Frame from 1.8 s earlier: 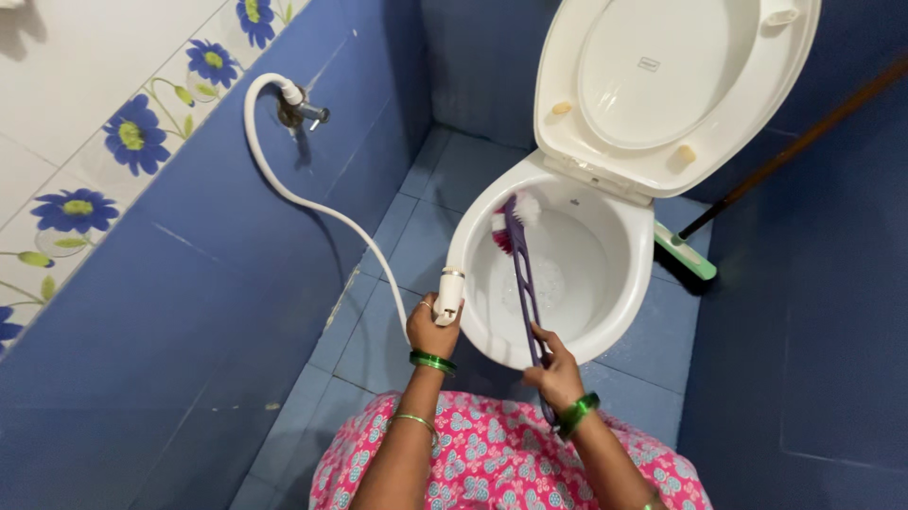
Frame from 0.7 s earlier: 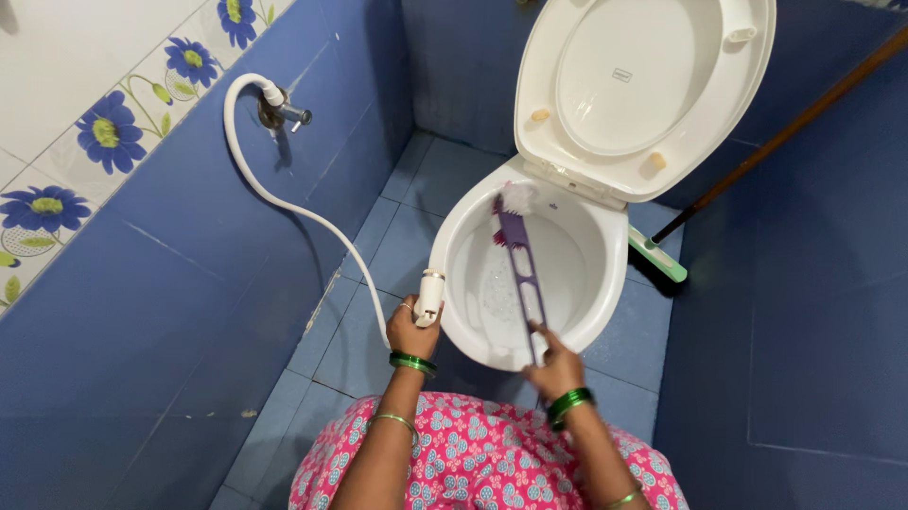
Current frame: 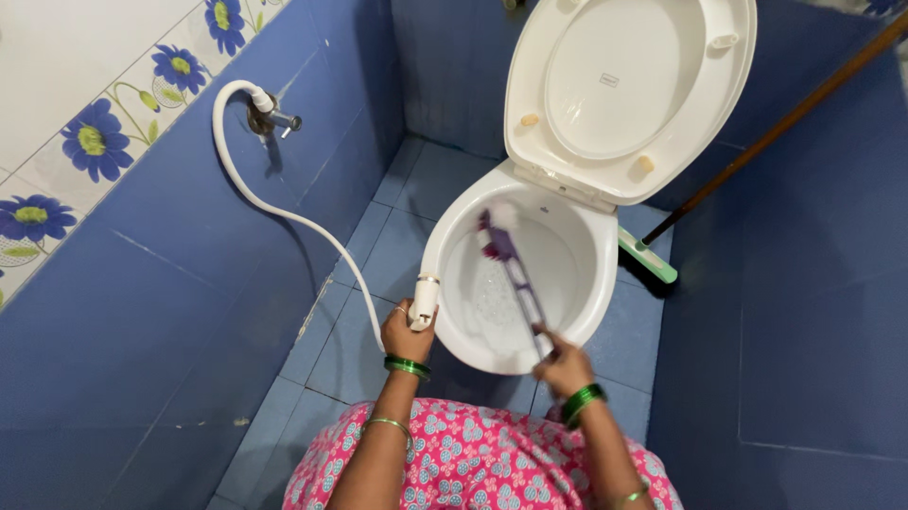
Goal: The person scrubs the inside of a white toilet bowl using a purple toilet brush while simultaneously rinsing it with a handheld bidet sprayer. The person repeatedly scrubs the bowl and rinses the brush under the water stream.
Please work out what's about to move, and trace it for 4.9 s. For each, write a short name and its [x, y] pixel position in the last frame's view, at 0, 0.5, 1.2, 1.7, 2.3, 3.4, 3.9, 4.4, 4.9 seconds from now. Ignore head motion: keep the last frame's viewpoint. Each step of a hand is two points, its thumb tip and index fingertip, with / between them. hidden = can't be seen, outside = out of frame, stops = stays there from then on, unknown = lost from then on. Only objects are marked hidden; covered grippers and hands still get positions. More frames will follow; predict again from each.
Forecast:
purple toilet brush: [522, 289] [535, 293] [480, 334] [483, 316] [551, 356] [586, 312] [586, 322] [571, 350] [522, 345]
left hand: [437, 308]/[419, 307] [438, 307]/[421, 309] [437, 299]/[420, 303] [429, 297]/[412, 300] [443, 300]/[427, 298] [441, 293]/[426, 291] stops
right hand: [537, 369]/[539, 324] [539, 357]/[543, 316] [490, 395]/[492, 349] [487, 377]/[490, 332] [610, 406]/[577, 373] [621, 349]/[616, 329] [616, 362]/[617, 350] [607, 376]/[600, 358] [579, 396]/[561, 376]

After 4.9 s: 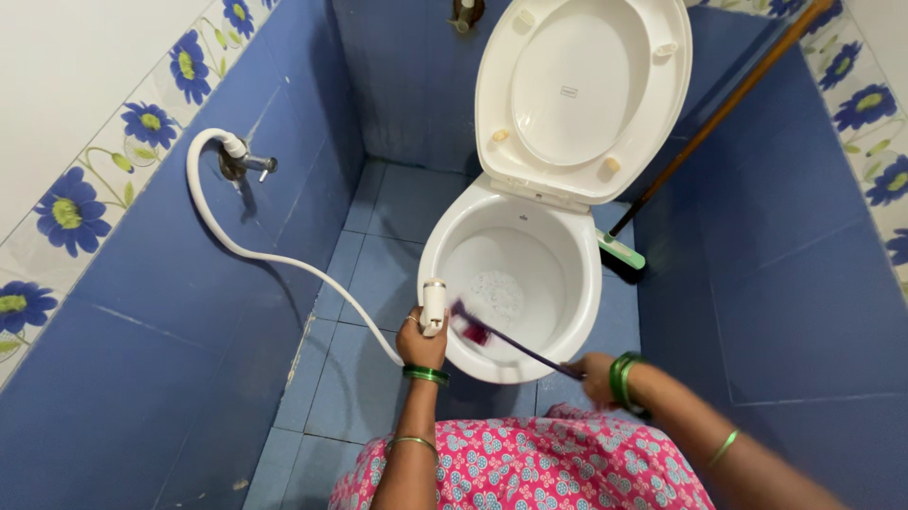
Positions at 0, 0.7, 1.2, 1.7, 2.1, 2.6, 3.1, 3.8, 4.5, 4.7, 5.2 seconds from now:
purple toilet brush: [529, 351] [527, 284] [513, 291] [502, 296] [501, 294] [492, 298] [486, 313] [505, 294] [486, 334] [503, 307] [495, 315]
right hand: [594, 393]/[571, 376] [523, 325]/[512, 323] [504, 335]/[500, 326] [501, 353]/[494, 336] [496, 351]/[488, 340] [498, 363]/[489, 335] [495, 373]/[486, 343] [502, 351]/[495, 325] [509, 392]/[489, 363] [516, 376]/[508, 335] [500, 367]/[503, 334]

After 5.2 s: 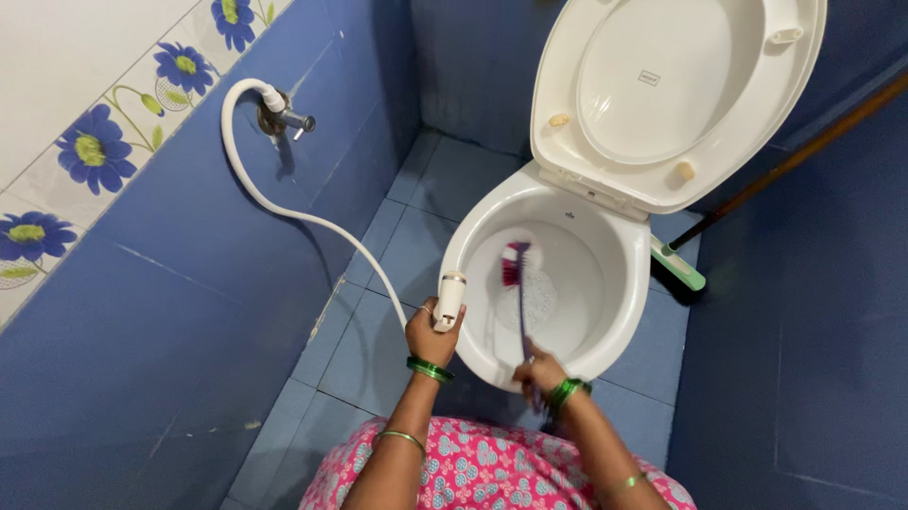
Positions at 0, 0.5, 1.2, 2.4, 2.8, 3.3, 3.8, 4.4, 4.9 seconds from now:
purple toilet brush: [522, 319] [521, 317] [491, 355] [523, 316] [585, 357] [576, 340] [591, 350] [634, 300] [556, 312]
right hand: [517, 376]/[529, 340] [511, 382]/[521, 339] [499, 424]/[504, 370] [515, 379]/[524, 333] [665, 406]/[621, 372] [647, 369]/[641, 350] [663, 374]/[645, 351] [660, 336]/[686, 323] [613, 343]/[614, 320]

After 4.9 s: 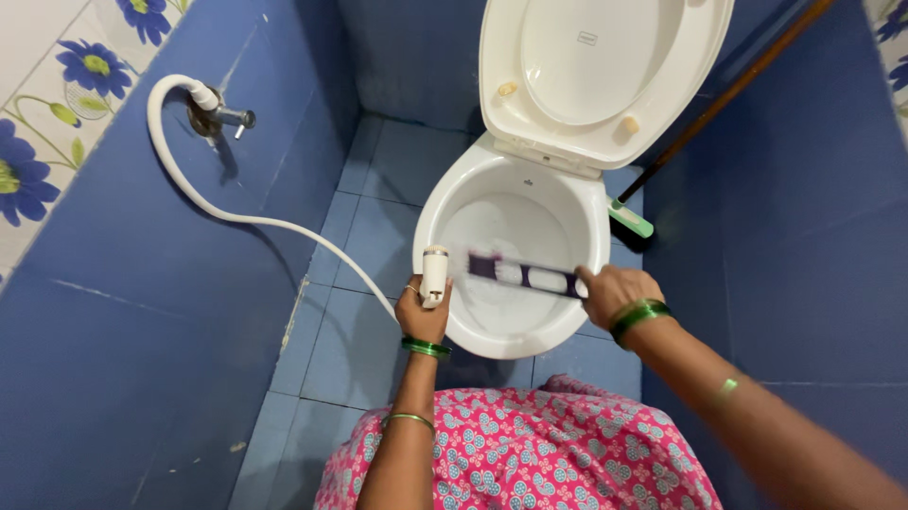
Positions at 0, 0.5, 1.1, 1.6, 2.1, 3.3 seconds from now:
purple toilet brush: [536, 278] [530, 283] [517, 283] [526, 268] [539, 225] [612, 231]
right hand: [595, 298]/[593, 276] [581, 329]/[596, 312] [587, 342]/[603, 310] [588, 328]/[608, 305] [587, 301]/[609, 282] [666, 301]/[696, 275]

